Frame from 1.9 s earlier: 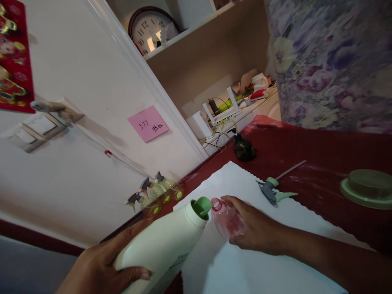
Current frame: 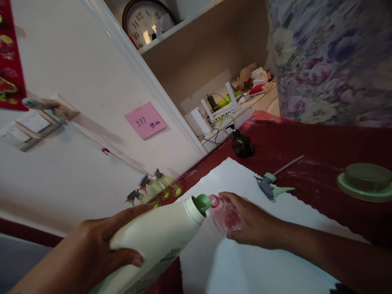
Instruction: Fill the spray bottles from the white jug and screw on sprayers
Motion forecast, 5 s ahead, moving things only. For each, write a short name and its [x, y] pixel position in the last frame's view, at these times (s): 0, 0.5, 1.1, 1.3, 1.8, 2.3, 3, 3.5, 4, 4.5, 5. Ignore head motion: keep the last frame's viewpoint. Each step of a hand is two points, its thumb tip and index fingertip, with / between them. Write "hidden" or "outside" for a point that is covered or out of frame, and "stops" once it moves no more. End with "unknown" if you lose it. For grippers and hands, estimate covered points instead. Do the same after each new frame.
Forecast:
left hand: [136, 236]/[143, 206] [131, 246]/[147, 205] [130, 248]/[146, 207] [131, 246]/[146, 205] [130, 253]/[146, 209] [136, 248]/[145, 208] [136, 248]/[146, 208] [136, 248]/[146, 208] [136, 249]/[145, 208] stops

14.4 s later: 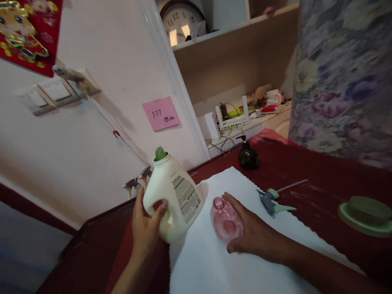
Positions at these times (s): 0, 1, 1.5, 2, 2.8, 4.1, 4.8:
pink translucent bottle: [226, 220] [228, 220] [228, 220] [228, 221] [230, 223] [228, 223] [222, 229]
gray and green sprayer head: [271, 202] [273, 208] [264, 195] [253, 146] [216, 201] [223, 202] [214, 200]
left hand: [164, 201]/[142, 187] [245, 242]/[218, 200] [241, 241]/[220, 202] [246, 243]/[221, 202] [247, 245]/[222, 203] [245, 245]/[214, 196] [198, 214]/[191, 191]
right hand: [228, 246]/[226, 194] [284, 221]/[256, 203] [267, 210]/[252, 187] [275, 136]/[248, 136] [225, 209]/[214, 186] [222, 214]/[212, 200] [212, 210]/[216, 205]

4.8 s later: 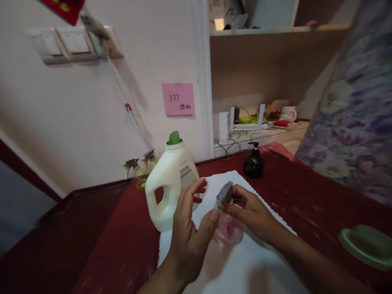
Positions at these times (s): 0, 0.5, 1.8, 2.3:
pink translucent bottle: [228, 227] [239, 222] stops
left hand: [211, 206]/[205, 181] [227, 190]/[229, 185] stops
right hand: [221, 206]/[224, 202] [233, 202]/[224, 199] [226, 203]/[224, 197] [225, 202]/[228, 196]

